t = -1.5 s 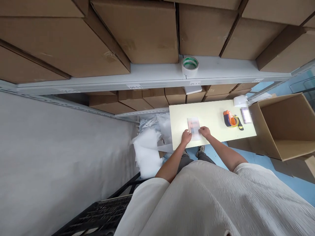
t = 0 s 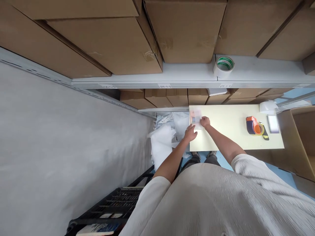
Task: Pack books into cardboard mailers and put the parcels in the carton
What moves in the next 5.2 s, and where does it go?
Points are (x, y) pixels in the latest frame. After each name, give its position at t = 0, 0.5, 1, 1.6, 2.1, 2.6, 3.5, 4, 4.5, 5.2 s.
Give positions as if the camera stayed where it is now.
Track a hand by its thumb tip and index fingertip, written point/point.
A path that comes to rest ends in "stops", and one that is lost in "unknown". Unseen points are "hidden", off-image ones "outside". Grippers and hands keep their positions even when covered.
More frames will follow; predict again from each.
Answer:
black and yellow utility knife: (264, 132) (264, 132) (264, 132) (264, 132) (262, 129) (272, 121) (255, 69) (261, 69) stops
left hand: (197, 133)/(195, 126) (196, 133)/(195, 126) (198, 133)/(197, 126) (218, 138)/(218, 132) (224, 146)/(224, 140) (224, 143)/(224, 139) (206, 137)/(207, 132) (208, 152)/(206, 145) (194, 219)/(187, 213) outside
right hand: (200, 120)/(200, 119) (200, 120)/(199, 119) (209, 125)/(208, 123) (249, 131)/(247, 130) (261, 134)/(260, 132) (271, 126)/(271, 123) (263, 76)/(259, 72) (225, 131)/(221, 132) (195, 210)/(190, 213) outside

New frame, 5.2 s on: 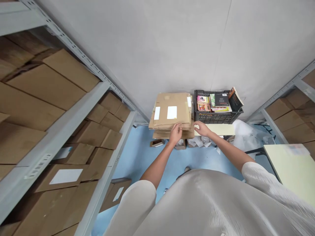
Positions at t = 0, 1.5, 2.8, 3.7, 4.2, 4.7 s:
cardboard mailer box with white labels: (171, 111) (176, 103) outside outside outside outside
left hand: (180, 128)/(183, 124) (166, 120)/(167, 113) (276, 150)/(283, 151) (273, 145)/(278, 146) (271, 152)/(272, 150) (276, 146)/(279, 144)
right hand: (195, 128)/(192, 126) (195, 115)/(194, 109) (297, 184)/(293, 179) (305, 178)/(302, 176) (312, 179)/(314, 178) (311, 187)/(310, 188)

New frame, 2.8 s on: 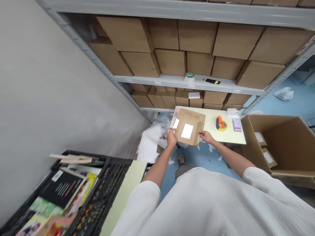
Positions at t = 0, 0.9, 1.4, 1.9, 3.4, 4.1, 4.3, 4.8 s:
cardboard mailer box with white labels: (188, 126) (184, 113) (188, 113) (190, 112) (196, 98) (199, 100) stops
left hand: (175, 136)/(177, 130) (173, 127)/(175, 124) (179, 130)/(177, 128) (174, 125)/(173, 122) (187, 111)/(185, 106) (191, 113)/(190, 109) (191, 112)/(188, 106) (190, 112)/(190, 106)
right hand: (200, 135)/(197, 135) (198, 122)/(197, 121) (200, 116)/(200, 114) (204, 119)/(205, 119) (210, 108)/(210, 104) (209, 110)/(210, 104) (209, 112)/(208, 106) (210, 109)/(210, 106)

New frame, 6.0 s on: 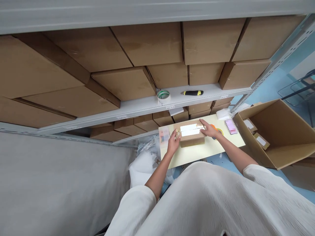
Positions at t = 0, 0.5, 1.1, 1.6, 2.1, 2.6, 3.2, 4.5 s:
orange and blue tape dispenser: (215, 130) (215, 130) (221, 129) (225, 128) (224, 123) (192, 131) (190, 130) (187, 134)
left hand: (180, 136)/(177, 129) (184, 142)/(181, 134) (191, 142)/(193, 134) (192, 141)/(193, 134) (192, 141)/(194, 134) (191, 140)/(194, 134) (189, 142)/(193, 136) unknown
right hand: (201, 130)/(199, 119) (202, 133)/(200, 124) (215, 134)/(213, 131) (212, 136)/(212, 133) (219, 125)/(216, 126) (200, 125)/(197, 125) (201, 131)/(201, 125) (202, 132)/(199, 127)

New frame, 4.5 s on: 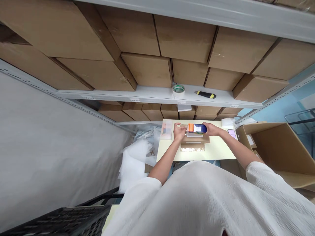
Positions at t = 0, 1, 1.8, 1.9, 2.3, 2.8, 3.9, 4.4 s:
orange and blue tape dispenser: (197, 128) (194, 128) (195, 129) (195, 129) (195, 130) (203, 129) (224, 130) (226, 133)
right hand: (204, 134)/(203, 129) (203, 133)/(201, 128) (203, 133)/(202, 129) (203, 133)/(202, 128) (204, 134)/(201, 129) (211, 135)/(208, 129) (231, 135)/(227, 131) (234, 136)/(230, 132)

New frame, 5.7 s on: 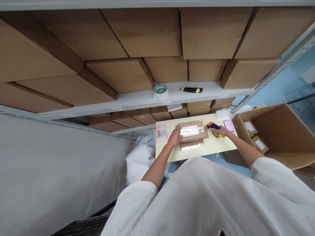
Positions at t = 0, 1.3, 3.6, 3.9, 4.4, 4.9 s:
cardboard mailer box with white labels: (192, 133) (191, 134) (189, 128) (189, 127) (188, 129) (185, 129)
left hand: (183, 136)/(180, 125) (188, 138)/(189, 129) (174, 130)/(170, 128) (179, 128)/(182, 122) (181, 142)/(186, 135) (180, 142)/(176, 129)
right hand: (213, 131)/(217, 129) (191, 137)/(191, 128) (205, 127)/(203, 124) (200, 123)/(198, 117) (197, 138)/(195, 124) (193, 137)/(192, 121)

